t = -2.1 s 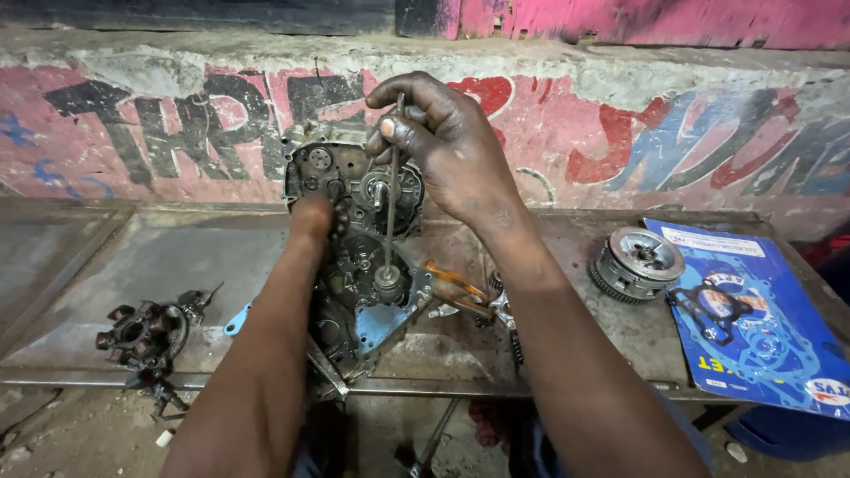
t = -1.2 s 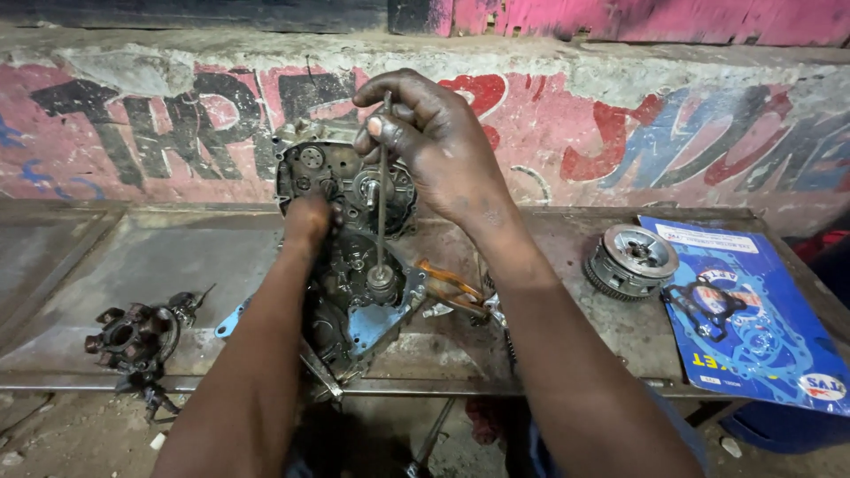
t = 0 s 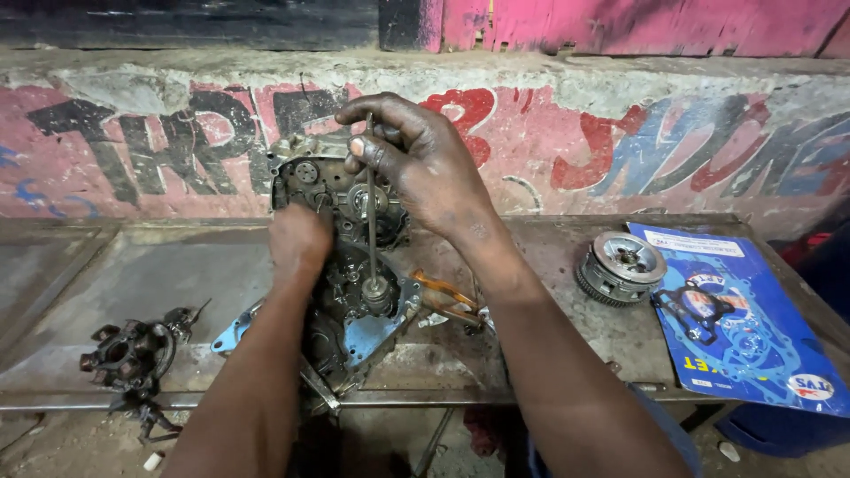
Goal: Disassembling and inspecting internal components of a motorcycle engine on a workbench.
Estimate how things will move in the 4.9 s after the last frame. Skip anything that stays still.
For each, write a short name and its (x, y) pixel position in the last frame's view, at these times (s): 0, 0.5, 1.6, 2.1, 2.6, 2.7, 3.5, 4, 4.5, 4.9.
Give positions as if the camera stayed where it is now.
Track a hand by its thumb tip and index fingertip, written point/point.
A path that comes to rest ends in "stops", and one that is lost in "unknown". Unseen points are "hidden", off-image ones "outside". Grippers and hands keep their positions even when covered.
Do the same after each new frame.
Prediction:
long thin metal rod tool: (371, 197) (371, 193) (354, 208) (350, 210) (348, 206) stops
left hand: (325, 218)/(314, 235) (331, 216)/(312, 234) (362, 302)/(391, 277) (388, 312)/(379, 268) (385, 316)/(383, 271) (371, 315)/(384, 274) (385, 325)/(386, 270) (365, 323)/(364, 263) (363, 321)/(371, 272) (373, 319)/(375, 265)
right hand: (353, 144)/(338, 123) (352, 146)/(348, 104) (334, 150)/(316, 134) (332, 156)/(318, 153) (329, 160)/(312, 147) (324, 162)/(312, 149) (332, 170)/(322, 134) (329, 168)/(318, 135) (331, 171)/(318, 148) (329, 176)/(319, 156)

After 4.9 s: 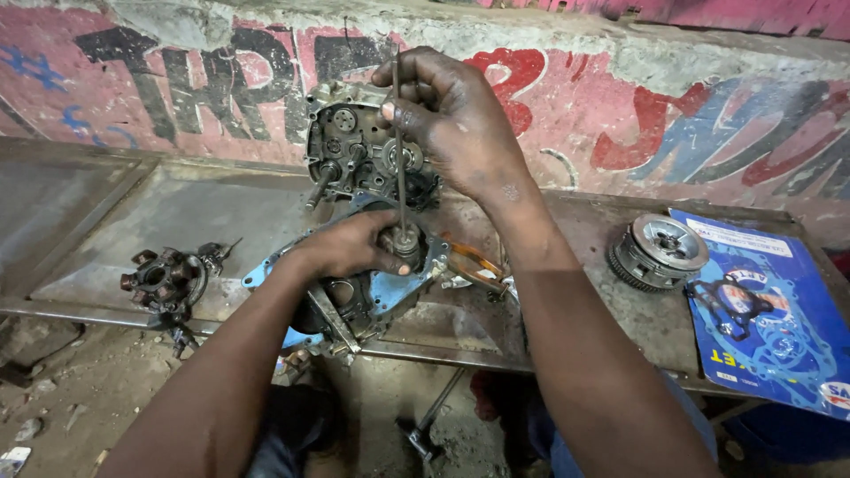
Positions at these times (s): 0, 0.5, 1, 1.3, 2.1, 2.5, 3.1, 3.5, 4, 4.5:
long thin metal rod tool: (400, 143) (396, 138) (394, 138) (393, 143) (394, 142) (393, 141) (392, 148) (392, 140) (395, 139) (342, 148)
left hand: (403, 273)/(408, 220) (411, 265)/(406, 223) (395, 236)/(405, 230) (392, 236)/(402, 226) (405, 242)/(401, 233) (402, 241)/(400, 232) (415, 227)/(412, 215) (413, 216)/(429, 206) (412, 222)/(405, 213) (409, 225)/(396, 206)
right hand: (382, 115)/(376, 91) (366, 121)/(372, 101) (370, 128)/(371, 102) (371, 126)/(368, 101) (369, 126)/(366, 103) (368, 122)/(368, 102) (373, 123)/(371, 102) (366, 124)/(369, 103) (374, 129)/(372, 112) (364, 191)/(359, 177)

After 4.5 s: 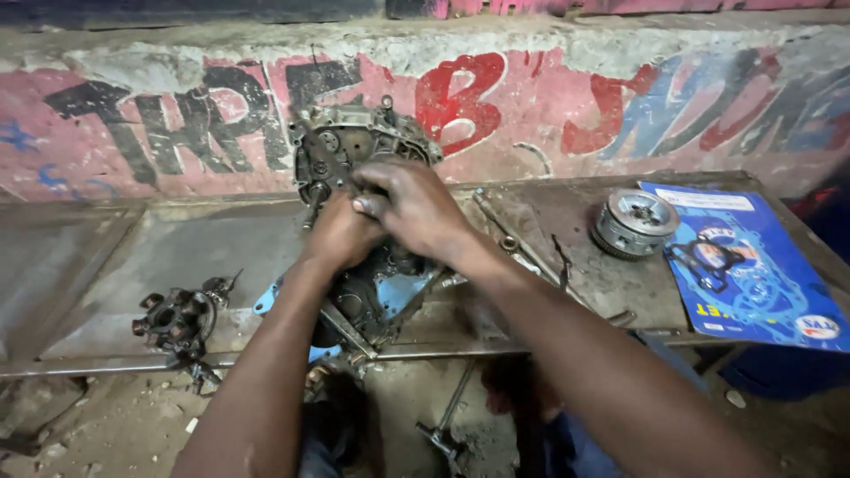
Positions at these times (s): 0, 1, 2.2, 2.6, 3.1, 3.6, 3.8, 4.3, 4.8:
long thin metal rod tool: (335, 170) (371, 144) (408, 155) (396, 151) (403, 176) (399, 161) (396, 159) (402, 148) (400, 165)
left hand: (404, 233)/(390, 216) (398, 242)/(399, 230) (396, 243)/(400, 233) (410, 234)/(403, 235) (410, 241)/(394, 221) (412, 241)/(407, 231) (409, 236)/(401, 234) (419, 234)/(406, 235) (422, 237)/(403, 222)
right hand: (361, 207)/(356, 194) (398, 195)/(391, 187) (408, 116)/(397, 103) (387, 80)/(376, 75) (405, 99)/(405, 98) (404, 84)/(397, 96) (394, 100)/(387, 100) (410, 90)/(398, 77) (404, 93)/(393, 91)

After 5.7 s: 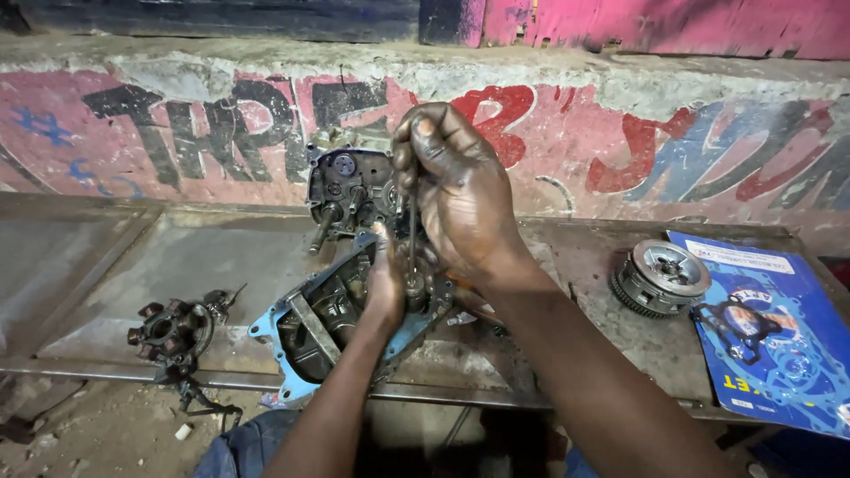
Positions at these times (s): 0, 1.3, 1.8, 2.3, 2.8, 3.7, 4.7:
long thin metal rod tool: (413, 206) (406, 228) (412, 219) (417, 210) (421, 202) (444, 188) (430, 190)
left hand: (380, 220)/(400, 242) (400, 229)/(428, 249) (381, 246)/(402, 253) (395, 234)/(427, 250) (411, 246)/(421, 249) (401, 261)/(404, 254) (429, 316)/(405, 279)
right hand: (421, 123)/(406, 130) (415, 147)/(395, 144) (398, 157)/(383, 154) (417, 151)/(397, 189) (431, 143)/(415, 200) (409, 247)/(408, 248) (402, 261)/(407, 266)

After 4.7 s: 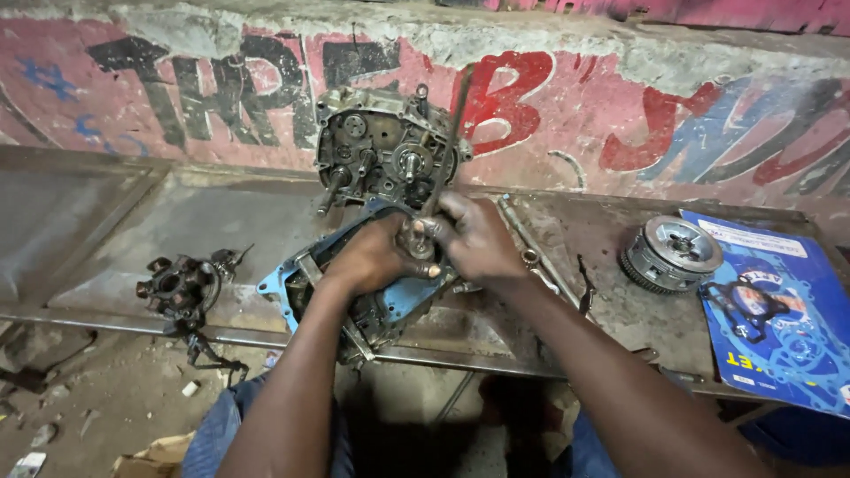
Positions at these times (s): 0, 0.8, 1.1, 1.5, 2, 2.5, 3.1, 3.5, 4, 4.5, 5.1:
long thin metal rod tool: (450, 146) (451, 147) (442, 145) (444, 136) (416, 136) (424, 153) (462, 145) (473, 145) (466, 141) (435, 147) (431, 138)
left hand: (442, 278)/(418, 242) (450, 266)/(418, 237) (446, 263)/(421, 242) (447, 264)/(423, 248) (452, 265)/(432, 256) (452, 270)/(430, 264) (406, 228)/(410, 215) (391, 211)/(389, 210) (414, 265)/(421, 239) (423, 266)/(422, 244) (413, 250)/(416, 239)
right hand: (418, 218)/(423, 224) (420, 214)/(432, 222) (419, 225)/(433, 230) (417, 221)/(432, 226) (423, 228)/(433, 231) (419, 232)/(431, 233) (425, 227)/(434, 230) (422, 225)/(428, 221) (421, 219)/(427, 223) (423, 234)/(438, 234) (415, 228)/(433, 236)

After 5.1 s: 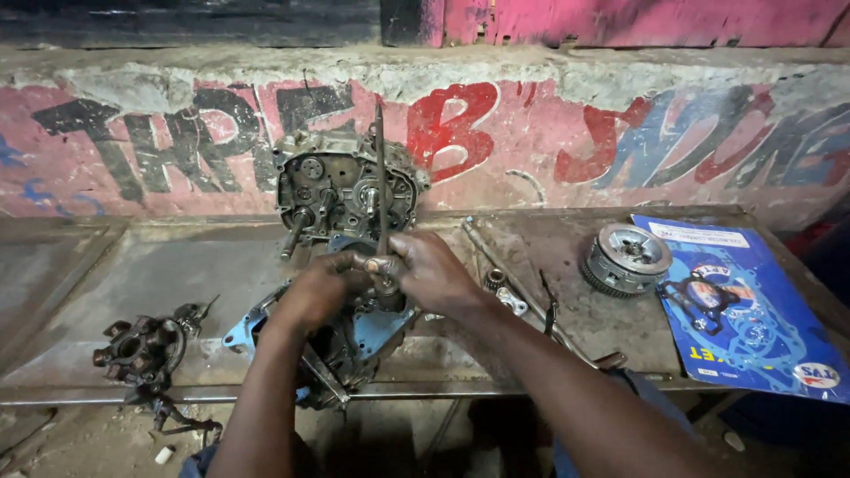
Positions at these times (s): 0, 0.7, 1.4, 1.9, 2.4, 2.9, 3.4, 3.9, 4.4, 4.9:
long thin metal rod tool: (381, 178) (382, 179) (383, 180) (367, 172) (354, 170) (369, 185) (364, 186) (369, 185) (360, 196) (353, 192)
left hand: (376, 286)/(379, 274) (377, 305)/(385, 278) (383, 307)/(386, 275) (375, 302)/(378, 264) (387, 247)/(390, 234) (382, 253)/(383, 243) (375, 267)/(378, 261) (378, 276)/(379, 266) (376, 277)/(376, 269) (375, 276)/(373, 273)
right hand: (374, 265)/(394, 270) (378, 261)/(396, 265) (373, 264)/(391, 266) (378, 271)/(390, 268) (385, 278)/(391, 270) (376, 175)/(364, 158) (391, 253)/(389, 251) (411, 297)/(410, 294) (408, 298)/(406, 292) (408, 275)/(409, 268)

